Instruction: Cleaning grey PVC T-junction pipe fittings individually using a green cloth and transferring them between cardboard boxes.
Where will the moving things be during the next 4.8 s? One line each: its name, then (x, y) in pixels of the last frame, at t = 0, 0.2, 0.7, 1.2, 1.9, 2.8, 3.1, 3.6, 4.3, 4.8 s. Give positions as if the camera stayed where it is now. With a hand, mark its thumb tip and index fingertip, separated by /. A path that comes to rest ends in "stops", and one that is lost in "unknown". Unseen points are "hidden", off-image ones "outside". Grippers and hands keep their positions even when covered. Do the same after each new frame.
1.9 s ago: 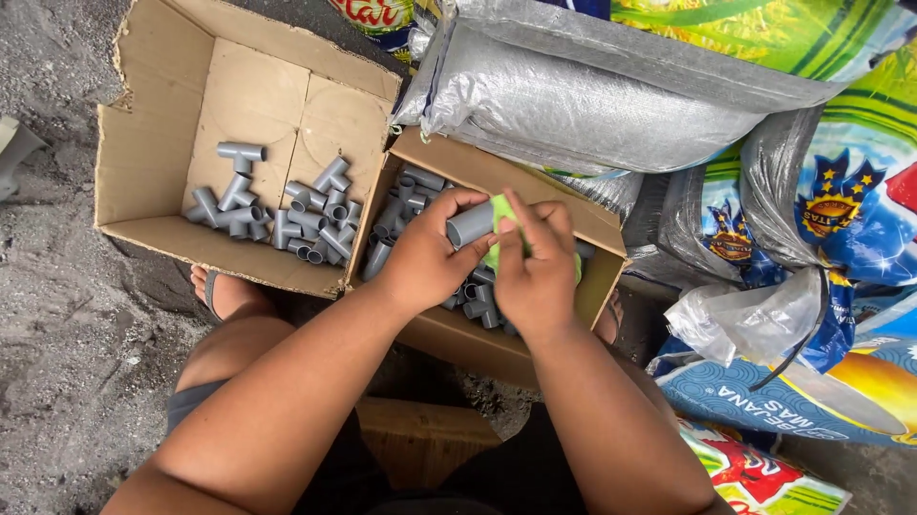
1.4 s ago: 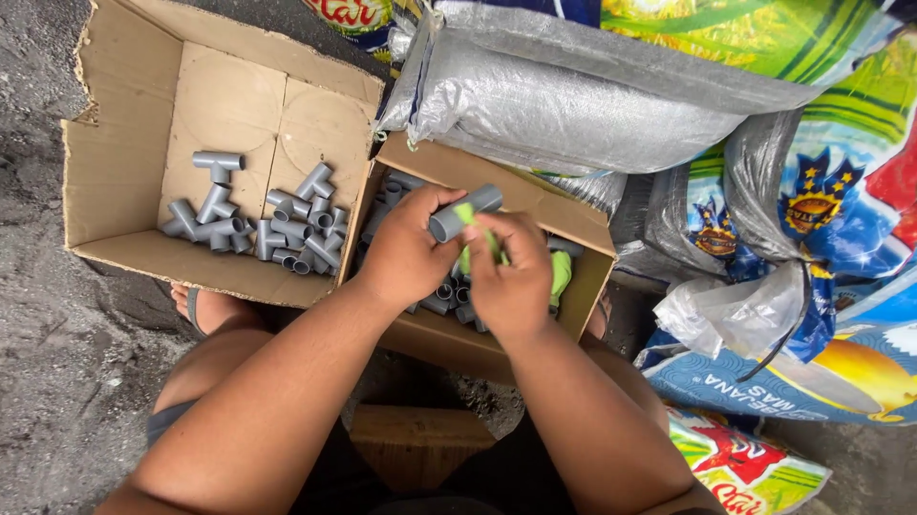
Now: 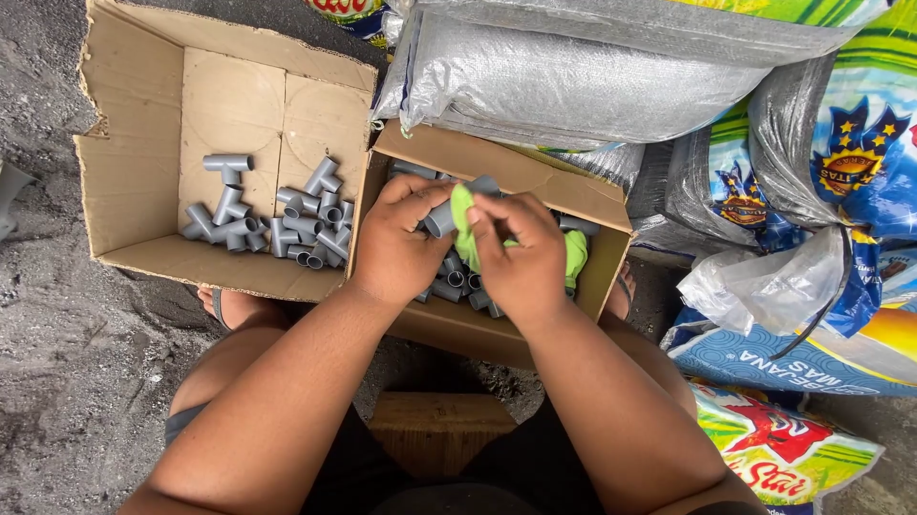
grey PVC T-junction fitting: (458, 207) (460, 210) (461, 212) (458, 203) (445, 198) (442, 204) (438, 204) (428, 204) (421, 202) (426, 215)
green cloth: (516, 240) (518, 241) (516, 241) (517, 241) (534, 246) (523, 249) (527, 245) (540, 247) (546, 253) (545, 255)
left hand: (456, 212)/(458, 184) (456, 215)/(458, 187) (467, 224)/(455, 199) (467, 215)/(451, 186) (440, 203)/(429, 191) (448, 209)/(445, 194) (451, 208)/(435, 192) (449, 208)/(428, 195) (439, 203)/(415, 192) (432, 201)/(419, 203)
right hand: (482, 211)/(476, 193) (486, 214)/(479, 196) (486, 214)/(480, 189) (484, 217)/(487, 191) (473, 219)/(474, 192) (475, 201)/(468, 202) (468, 210)/(461, 194) (457, 224)/(453, 204) (448, 222)/(448, 214) (438, 246)/(463, 218)

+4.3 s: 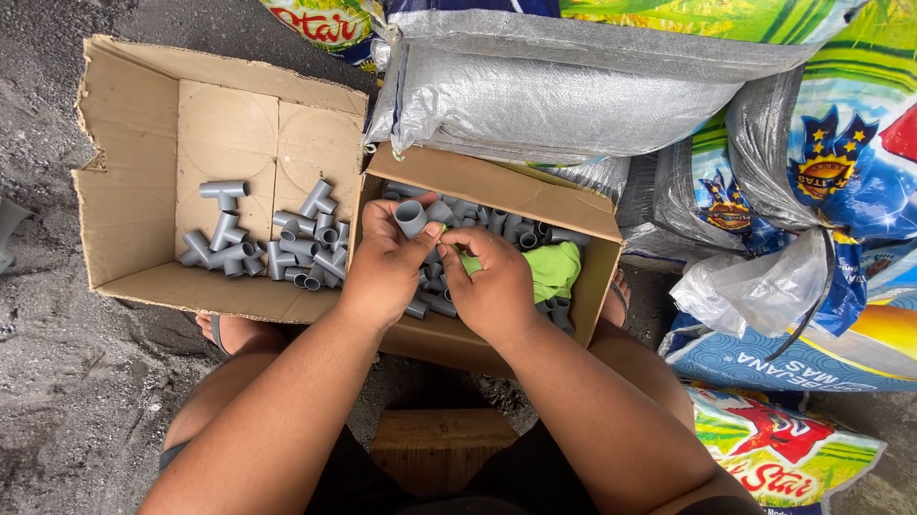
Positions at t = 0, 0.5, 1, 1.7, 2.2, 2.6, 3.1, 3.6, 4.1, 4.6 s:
grey PVC T-junction fitting: (414, 223) (420, 235) (446, 231) (445, 225) (424, 202) (426, 200) (432, 208) (435, 220) stops
left hand: (432, 224)/(408, 214) (425, 221)/(412, 224) (431, 218)/(430, 214) (455, 232)/(436, 232) (423, 212)/(424, 228) (408, 208)/(424, 213) (407, 198)/(424, 227) (402, 199)/(425, 238) (406, 205)/(429, 222) (438, 213)/(445, 211)
right hand: (442, 241)/(441, 233) (433, 265)/(456, 236) (455, 241)/(469, 218) (458, 236)/(480, 191) (418, 271)/(438, 204) (404, 289)/(430, 209) (397, 311)/(419, 218) (399, 311)/(420, 223) (420, 275)/(447, 197) (423, 289)/(442, 211)

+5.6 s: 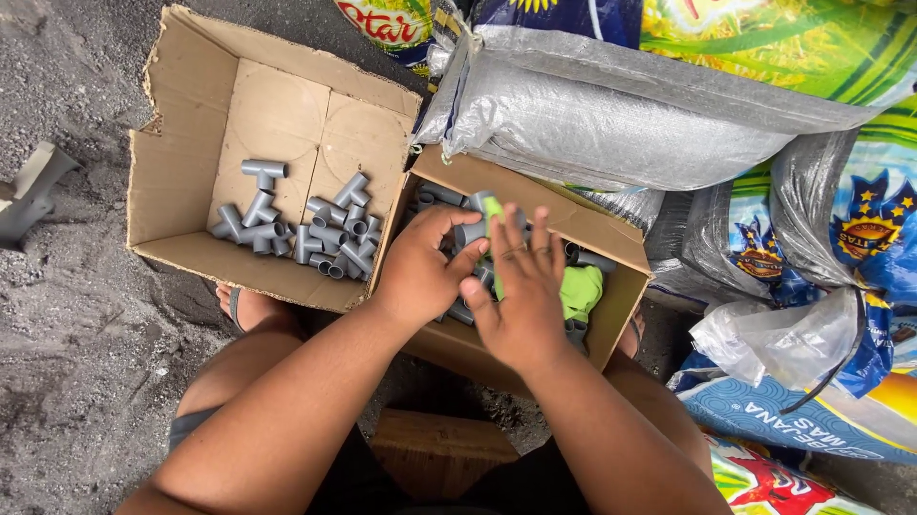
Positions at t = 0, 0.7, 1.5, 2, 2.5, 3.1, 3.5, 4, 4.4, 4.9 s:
grey PVC T-junction fitting: (476, 226) (476, 228) (469, 240) (465, 223) (459, 250) (429, 248) (459, 260) (501, 253) (515, 245) (486, 273)
green cloth: (562, 285) (560, 283) (575, 289) (565, 287) (551, 291) (524, 287) (549, 290) (551, 272) (538, 265) (525, 266)
left hand: (485, 241)/(477, 215) (481, 248)/(470, 220) (468, 260)/(454, 233) (468, 243)/(445, 227) (458, 266)/(462, 227) (411, 234)/(436, 230) (457, 250)/(469, 227) (497, 242)/(513, 221) (511, 251)/(521, 232) (490, 296)/(487, 251)
right hand: (464, 285)/(493, 219) (466, 283)/(500, 218) (451, 309)/(479, 241) (443, 296)/(473, 226) (457, 295)/(474, 229) (415, 296)/(432, 226) (454, 294)/(473, 231) (505, 283)/(531, 219) (541, 244)/(550, 206) (524, 228)/(511, 242)

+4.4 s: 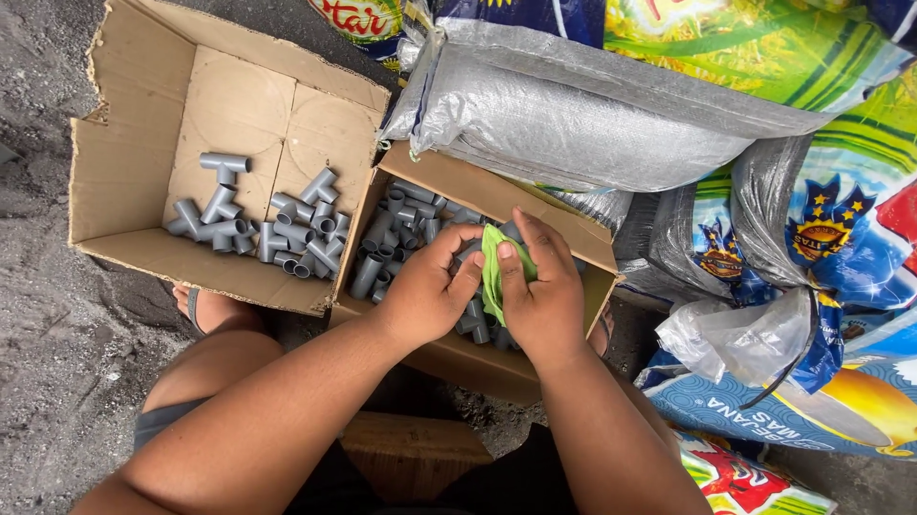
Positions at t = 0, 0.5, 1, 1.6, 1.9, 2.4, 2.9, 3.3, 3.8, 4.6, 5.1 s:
grey PVC T-junction fitting: (481, 248) (452, 276) (430, 272) (464, 267) (472, 241) (462, 254) (408, 276) (387, 275) (416, 262) (436, 262) (406, 253)
green cloth: (504, 267) (493, 268) (484, 274) (504, 276) (508, 277) (502, 287) (472, 283) (456, 295) (472, 283) (483, 290) (475, 277)
left hand: (478, 253)/(488, 233) (456, 300)/(454, 253) (434, 290)/(427, 255) (491, 286)/(477, 256) (476, 238)/(472, 238) (468, 234)/(462, 256) (413, 226)/(415, 253) (396, 225)/(403, 249) (419, 226)/(424, 238) (439, 214)/(436, 240) (405, 213)/(408, 238)
right hand: (508, 247)/(516, 207) (492, 230)/(479, 244) (449, 238)/(452, 230) (494, 255)/(487, 249) (501, 269)/(502, 239) (448, 288)/(447, 268) (433, 276)/(419, 239) (419, 291)/(414, 243) (443, 274)/(431, 229) (453, 280)/(443, 247) (435, 260)/(434, 216)

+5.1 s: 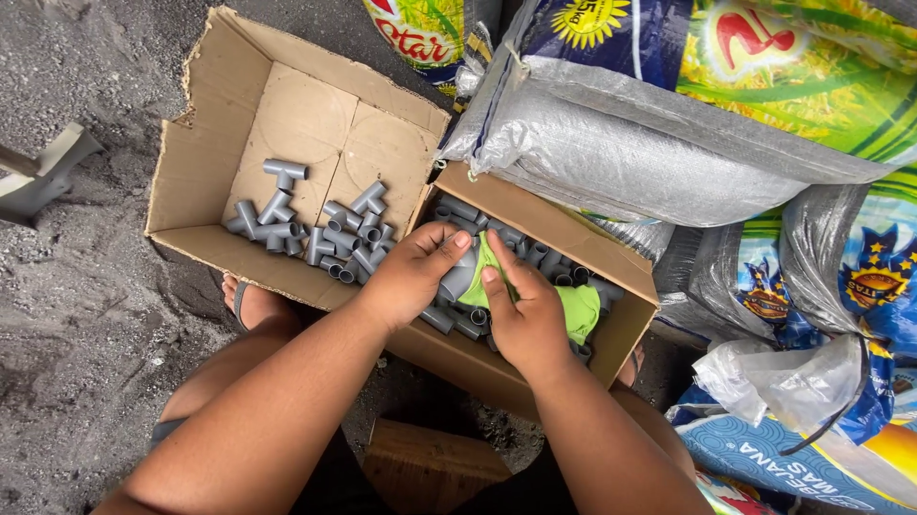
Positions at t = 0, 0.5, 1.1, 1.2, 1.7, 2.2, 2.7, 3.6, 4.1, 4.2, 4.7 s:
grey PVC T-junction fitting: (461, 267) (443, 267) (484, 270) (492, 267) (513, 272) (498, 265) (491, 262) (522, 275) (521, 270) (514, 265) (486, 251)
green cloth: (527, 296) (516, 306) (532, 305) (533, 312) (545, 317) (531, 305) (520, 298) (550, 297) (553, 294) (547, 287) (528, 294)
left hand: (465, 230)/(464, 253) (434, 225)/(446, 256) (476, 233)/(481, 266) (481, 230)/(485, 265) (491, 238)/(504, 268) (480, 227)/(487, 247) (476, 232)/(475, 260) (537, 290)/(533, 264) (537, 289)/(530, 266) (528, 284)/(522, 262) (493, 260)/(494, 256)
right hand: (490, 276)/(492, 235) (457, 276)/(445, 246) (485, 276)/(487, 259) (479, 290)/(485, 277) (502, 291)/(504, 281) (496, 279)/(497, 268) (498, 281)/(529, 233) (519, 282)/(543, 246) (557, 259)/(580, 238) (546, 264)/(572, 242) (502, 271)/(497, 251)

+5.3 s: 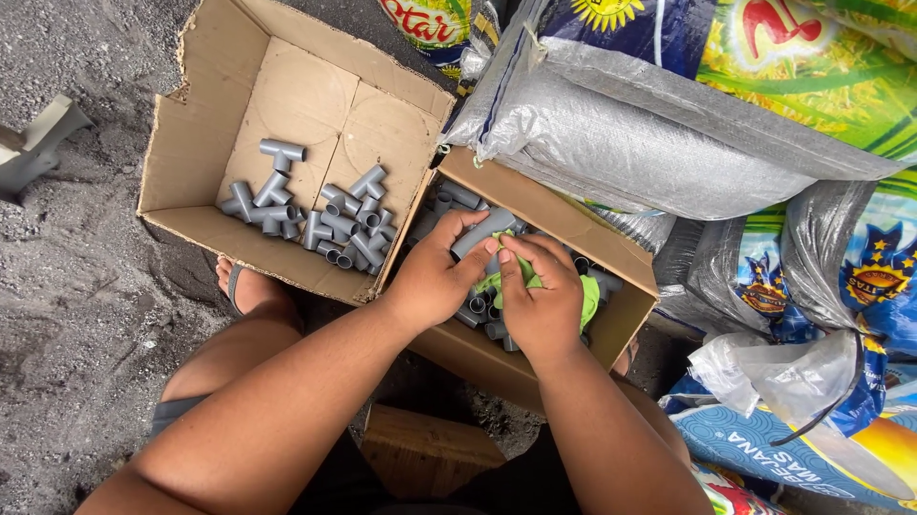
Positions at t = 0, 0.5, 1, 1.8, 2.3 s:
grey PVC T-junction fitting: (483, 235) (496, 236) (490, 237) (519, 272) (523, 248)
green cloth: (536, 283) (557, 288) (564, 284) (567, 306) (593, 296)
left hand: (490, 239)/(486, 219) (504, 238)/(507, 218) (495, 246)/(501, 221) (517, 295)/(512, 262) (526, 273)/(522, 239)
right hand: (509, 252)/(505, 234) (508, 264)/(505, 247) (518, 248)/(522, 235) (552, 285)/(559, 275) (546, 267)/(551, 251)

